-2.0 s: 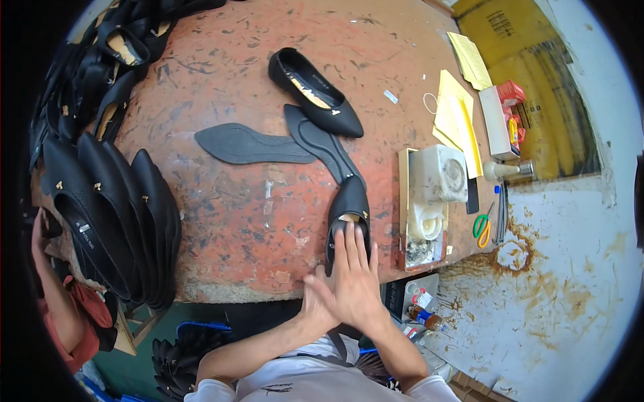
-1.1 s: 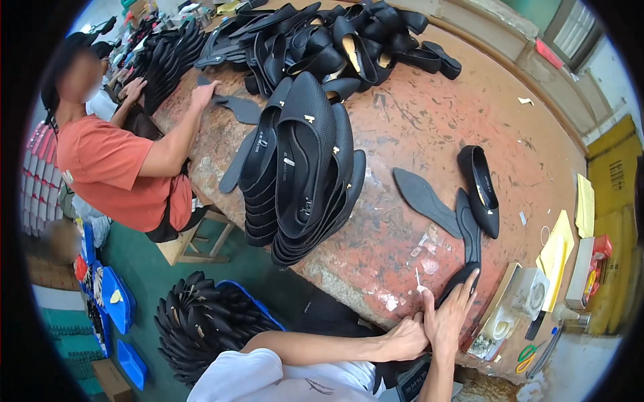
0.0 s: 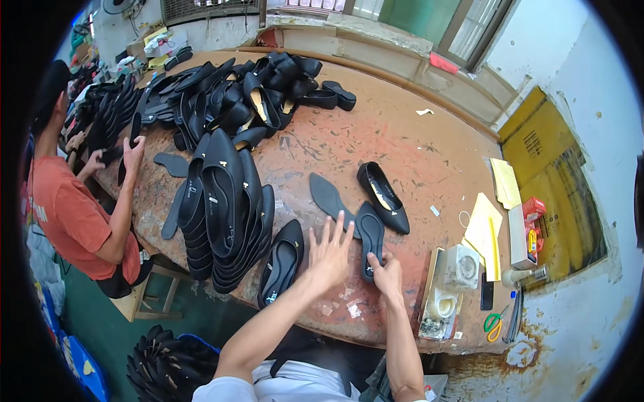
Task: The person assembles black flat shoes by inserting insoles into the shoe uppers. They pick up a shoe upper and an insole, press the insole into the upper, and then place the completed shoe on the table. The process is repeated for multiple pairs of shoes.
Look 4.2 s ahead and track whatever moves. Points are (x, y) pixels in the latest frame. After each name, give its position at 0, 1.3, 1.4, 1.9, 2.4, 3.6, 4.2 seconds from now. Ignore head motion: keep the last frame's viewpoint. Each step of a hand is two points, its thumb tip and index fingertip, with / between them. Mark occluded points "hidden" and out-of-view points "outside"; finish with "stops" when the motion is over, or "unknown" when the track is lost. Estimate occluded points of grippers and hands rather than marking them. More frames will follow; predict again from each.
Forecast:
black pointed flat shoe: (383, 197) (354, 318) (355, 312) (352, 316) (354, 319) (375, 292) (378, 290)
black insole: (370, 239) (390, 342) (376, 331) (349, 317) (352, 320) (370, 309) (371, 304)
left hand: (346, 260)/(347, 223) (320, 327)/(328, 314) (330, 327)/(320, 296) (323, 327)/(315, 301) (322, 331)/(316, 311) (354, 359)/(356, 342) (366, 350)/(366, 326)
right hand: (368, 253)/(372, 256) (383, 363)/(396, 346) (369, 348)/(376, 334) (331, 327)/(335, 318) (333, 328)/(342, 315) (339, 325)/(370, 300) (337, 313)/(375, 294)

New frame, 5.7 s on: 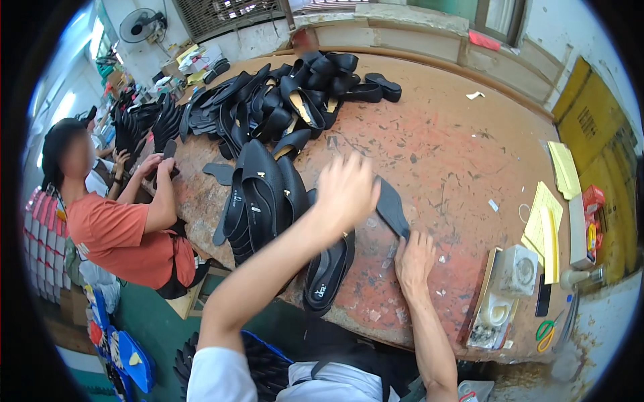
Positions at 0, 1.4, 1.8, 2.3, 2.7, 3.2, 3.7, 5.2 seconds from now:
black pointed flat shoe: hidden (401, 320) (394, 320) (395, 321) (395, 324) (420, 291) (420, 290) (326, 243)
black insole: (390, 208) (405, 319) (395, 318) (395, 318) (391, 322) (406, 315) (417, 299) (325, 254)
left hand: (374, 185)/(362, 168) (359, 332)/(351, 305) (362, 334)/(353, 310) (360, 336)/(356, 318) (360, 338)/(354, 323) (387, 355)/(400, 342) (400, 352)/(405, 328) (330, 309)/(319, 299)
right hand: (403, 242)/(413, 225) (388, 336)/(390, 326) (373, 333)/(375, 323) (374, 332)/(375, 322) (396, 334)/(419, 317) (409, 328)/(414, 314) (374, 327)/(416, 299) (339, 293)/(353, 271)

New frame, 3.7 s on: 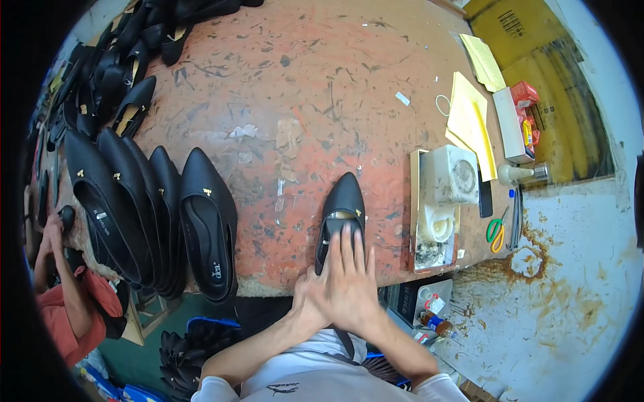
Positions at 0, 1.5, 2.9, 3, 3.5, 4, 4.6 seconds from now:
black pointed flat shoe: (341, 219) (205, 202) (198, 228) (198, 228) (185, 222) (143, 210) (129, 201)
black insole: (340, 236) (209, 217) (200, 246) (200, 246) (188, 244) (142, 227) (128, 220)
left hand: (344, 294)/(340, 266) (243, 282)/(226, 273) (120, 168)/(118, 171) (112, 172)/(112, 176) unknown
right hand: (303, 282)/(340, 233) (244, 258)/(253, 221) (270, 250)/(266, 237) (263, 255)/(260, 241) (208, 255)/(231, 218) (156, 250)/(183, 216) (158, 118)/outside

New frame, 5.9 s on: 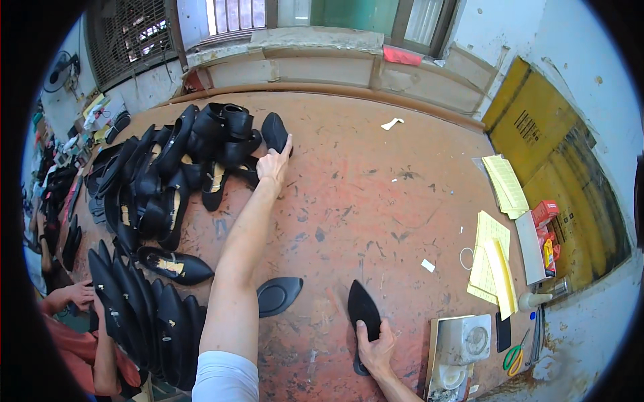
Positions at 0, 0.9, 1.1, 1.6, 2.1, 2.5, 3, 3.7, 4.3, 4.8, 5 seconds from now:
black pointed flat shoe: hidden (280, 289) (274, 349) outside outside outside outside (363, 393) (365, 387) (263, 398) (135, 307)
black pointed flat shoe: hidden (282, 236) (310, 349) (279, 348) stops
black insole: (363, 322) (370, 314) (376, 371) outside outside outside outside outside outside outside (139, 323)
black insole: (274, 298) (274, 298) (274, 298) (274, 298) (274, 298) (274, 298) (274, 298) (274, 298) (274, 298) (274, 298) (257, 297)
left hand: (277, 158)/(288, 134) (272, 244)/(260, 221) (303, 350)/(288, 333) outside outside outside outside outside outside outside (179, 361)/(166, 360)
right hand: (360, 323)/(370, 322) (388, 317)/(384, 302) (405, 369)/(412, 357) outside outside outside outside outside outside/(366, 383) outside (244, 314)/(239, 288)

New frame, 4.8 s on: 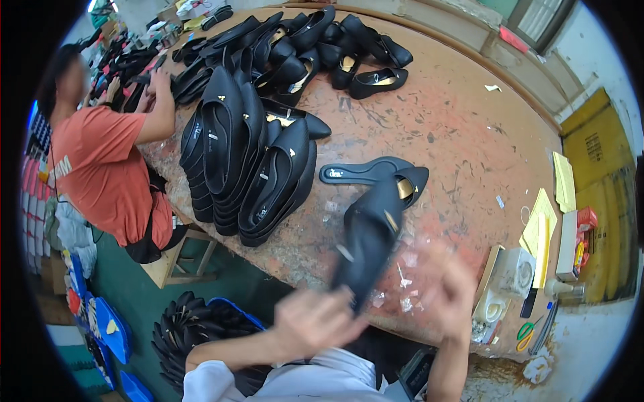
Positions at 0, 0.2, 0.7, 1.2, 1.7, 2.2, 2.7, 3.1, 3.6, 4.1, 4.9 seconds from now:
black pointed flat shoe: (367, 241) (263, 118) (272, 152) stops
black pointed flat shoe: (402, 191) (402, 191) (402, 191) (402, 303) (402, 303) (401, 303) (400, 304) (417, 299) (422, 288) (425, 280) (428, 282)
black insole: (360, 256) (258, 135) (268, 166) stops
black insole: (364, 172) (366, 168) (456, 172) (424, 328) (394, 311) (396, 310) (391, 312) (399, 314) (415, 296) hidden hidden
left hand: (356, 321)/(346, 315) (277, 190)/(264, 185) (358, 245)/(352, 211) (355, 318)/(371, 297) (359, 321)/(352, 287) (361, 321)/(357, 298) (364, 324)/(354, 301) (368, 348)/(371, 323) (392, 330)/(405, 306) (393, 333)/(402, 310) (401, 335)/(400, 313)
right hand: (413, 294)/(413, 261) (360, 168)/(364, 145) (455, 162)/(471, 157) (414, 341)/(425, 328) (378, 322)/(381, 312) (378, 320)/(380, 311) (393, 317)/(422, 304) (408, 302)/(423, 288) (372, 323)/(416, 300) (390, 283)/(431, 271) (400, 271)/(430, 272)

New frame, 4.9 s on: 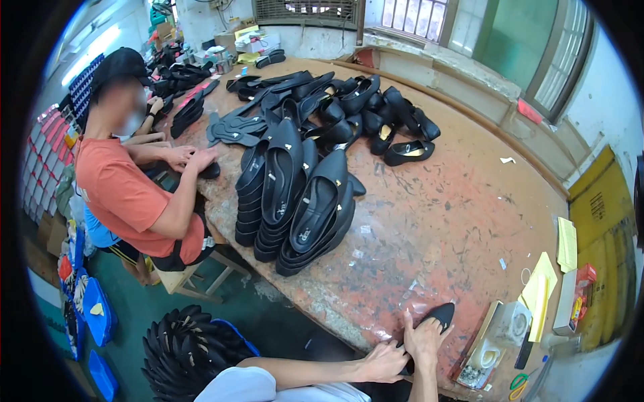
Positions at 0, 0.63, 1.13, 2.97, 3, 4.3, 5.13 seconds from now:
black pointed flat shoe: (431, 327) (323, 192) (319, 199) (305, 194) (305, 194) (305, 194) hidden
black insole: hidden (319, 204) (316, 212) (299, 206) (299, 206) (299, 206) hidden
black insole: hidden hidden hidden (501, 295) (490, 298) (424, 349) (405, 344)
black insole: hidden hidden hidden (412, 248) (414, 242) (427, 234) (427, 234)
left hand: (399, 376)/(401, 356) (321, 250)/(309, 242) (263, 218)/(248, 180) (422, 248)/(427, 239) (423, 235)/(423, 223) (372, 348)/(369, 320) (370, 354)/(365, 336)
right hand: (407, 318)/(432, 322) (336, 291)/(355, 267) (335, 237)/(356, 227) (523, 302)/(516, 294) (514, 304)/(508, 296) (407, 361)/(414, 350) (383, 353)/(390, 339)

